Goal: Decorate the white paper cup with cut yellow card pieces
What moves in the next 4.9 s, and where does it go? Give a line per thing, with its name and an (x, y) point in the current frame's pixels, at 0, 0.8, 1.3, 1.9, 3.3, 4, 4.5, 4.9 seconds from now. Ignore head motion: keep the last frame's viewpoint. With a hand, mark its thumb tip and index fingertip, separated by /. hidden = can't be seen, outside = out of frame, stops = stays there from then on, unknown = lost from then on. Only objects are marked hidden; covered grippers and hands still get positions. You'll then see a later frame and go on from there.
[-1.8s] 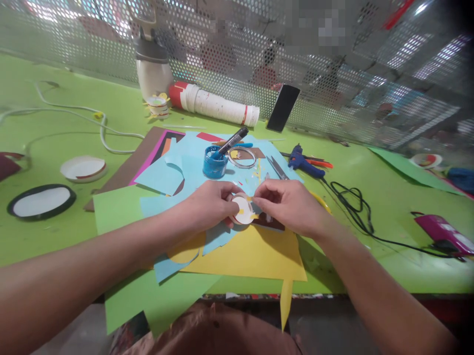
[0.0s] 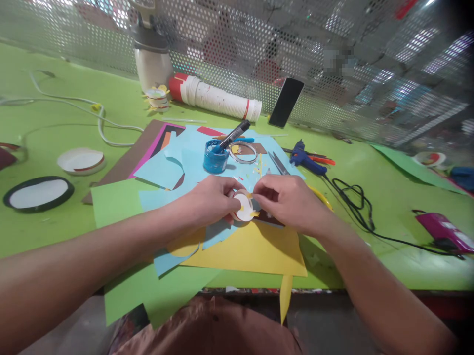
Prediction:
white paper cup base: (244, 207) (243, 206) (242, 207) (243, 205) (241, 198) (244, 203) (249, 193) (243, 189)
small yellow card piece: (250, 196) (249, 195) (249, 198) (251, 193) (241, 199) (243, 205) (248, 196) (241, 193)
left hand: (238, 211)/(249, 201) (240, 210)/(250, 200) (238, 210)/(250, 200) (239, 208)/(251, 197) (244, 200)/(248, 189) (247, 201)/(253, 181) (251, 198)/(256, 187) (243, 199)/(250, 181)
right hand: (256, 196)/(257, 203) (255, 194)/(256, 198) (252, 197)/(254, 203) (257, 193)/(258, 200) (273, 176)/(272, 183) (247, 199)/(243, 167) (254, 191)/(253, 163) (250, 191)/(250, 167)

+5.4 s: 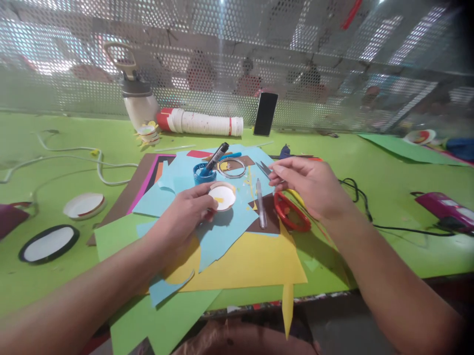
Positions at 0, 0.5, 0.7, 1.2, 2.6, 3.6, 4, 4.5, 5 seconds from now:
white paper cup base: (221, 196) (220, 195) (222, 195) (224, 197) (221, 197) (206, 183) (209, 185) (207, 183) (195, 172)
small yellow card piece: (219, 200) (218, 198) (219, 197) (221, 199) (218, 199) (203, 188) hidden hidden hidden
scissors with red and yellow handles: (284, 200) (284, 200) (284, 200) (284, 200) (284, 200) (284, 200) (290, 196) (301, 188) (312, 179)
left hand: (219, 206)/(230, 189) (221, 202)/(228, 186) (221, 202)/(227, 185) (222, 204)/(231, 185) (222, 201)/(228, 185) (209, 182)/(213, 178) (215, 189)/(218, 178) (212, 188)/(216, 178) (197, 177)/(199, 164)
right hand: (273, 167)/(270, 169) (270, 176)/(268, 179) (265, 182)/(262, 185) (256, 196)/(251, 199) (288, 163)/(282, 166) (304, 158)/(294, 155) (299, 213)/(290, 192) (311, 198)/(301, 181) (280, 194)/(272, 184)

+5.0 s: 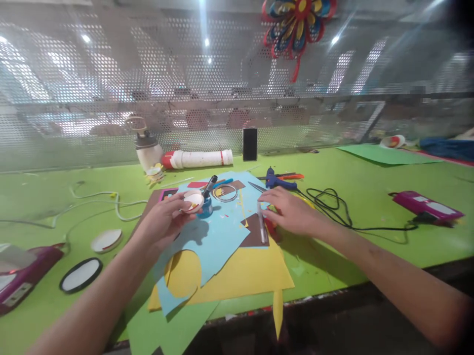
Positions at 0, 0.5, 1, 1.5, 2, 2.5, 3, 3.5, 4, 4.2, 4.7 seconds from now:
white paper cup base: (193, 201) (186, 197) (186, 198) (208, 214) (215, 221) (214, 221) (214, 219) (213, 215) (216, 220) (215, 219) (225, 226)
translucent white pen: (261, 223) (261, 223) (261, 223) (261, 223) (261, 223) (257, 223) (283, 188) (280, 178) (264, 209) (264, 214) (260, 211)
left hand: (194, 205)/(196, 195) (189, 201)/(189, 193) (185, 201)/(185, 194) (209, 217)/(216, 207) (217, 222)/(223, 215) (218, 221)/(222, 213) (219, 220)/(222, 213) (218, 221)/(219, 211) (220, 223)/(223, 213) (220, 222)/(223, 213) (225, 233)/(232, 216)
right hand: (263, 211)/(257, 203) (245, 214)/(240, 207) (237, 223)/(235, 216) (254, 195)/(245, 192) (259, 188)/(253, 187) (267, 214)/(262, 220) (282, 196)/(281, 195) (278, 181)/(270, 177) (267, 209)/(253, 208) (272, 210)/(257, 211) (248, 213)/(241, 212)

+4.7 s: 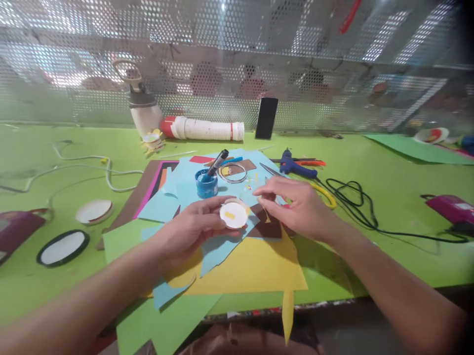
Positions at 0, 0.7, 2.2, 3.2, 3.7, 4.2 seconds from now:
white paper cup base: (233, 214) (225, 219) (225, 217) stops
small yellow card piece: (230, 216) (222, 221) (220, 216) hidden hidden hidden
translucent white pen: (273, 198) (266, 191) stops
blue hot glue gun: (294, 166) (294, 166) (312, 145) (260, 208) stops
left hand: (233, 223)/(242, 202) (228, 216)/(231, 203) (226, 217)/(232, 205) (216, 215)/(221, 203) (216, 218)/(222, 210) (216, 218)/(221, 210)
right hand: (263, 201)/(255, 199) (292, 168)/(290, 172) (306, 155)/(308, 143) (263, 222)/(265, 225) (268, 219)/(271, 222) (264, 221)/(270, 226)

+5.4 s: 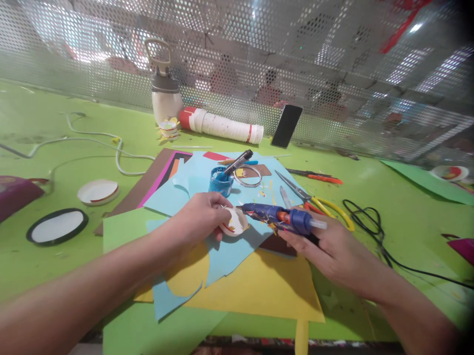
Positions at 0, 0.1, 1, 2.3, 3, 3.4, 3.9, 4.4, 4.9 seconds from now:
white paper cup base: (234, 221) (234, 221) (234, 220) (234, 221) (238, 217) (244, 218) (245, 223) (246, 223) (244, 230)
small yellow card piece: hidden hidden hidden hidden hidden (239, 215) (246, 215) (246, 217) (248, 220)
blue hot glue gun: (282, 217) (282, 217) (285, 216) (314, 192) (304, 188) (317, 194) stops
left hand: (229, 221)/(233, 214) (229, 221)/(233, 213) (230, 221)/(233, 213) (230, 221)/(233, 211) (239, 219)/(239, 206) (246, 218)/(248, 208) (253, 229)/(256, 211) (251, 228)/(252, 210) (245, 220)/(246, 215)
right hand: (282, 233)/(284, 240) (283, 232)/(283, 238) (287, 233)/(286, 239) (305, 204)/(304, 201) (314, 191)/(311, 181) (260, 214)/(254, 218) (249, 219)/(253, 228) (258, 219)/(248, 221) (258, 223)/(251, 228)

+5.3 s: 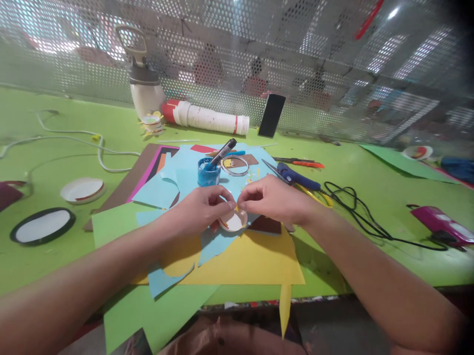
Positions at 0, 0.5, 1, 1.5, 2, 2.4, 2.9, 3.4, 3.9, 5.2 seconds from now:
small yellow card piece: (237, 209) (236, 204) (236, 204) (237, 206) (238, 206) (239, 207) (246, 195) (247, 196) (242, 209) (238, 206)
right hand: (245, 208)/(240, 215) (243, 202)/(240, 208) (240, 204)/(240, 207) (242, 200)/(242, 201) (238, 204)/(239, 204) (240, 208)/(242, 208) (246, 200)/(246, 189) (244, 194)/(241, 190) (244, 205)/(234, 194) (248, 193)/(248, 200)

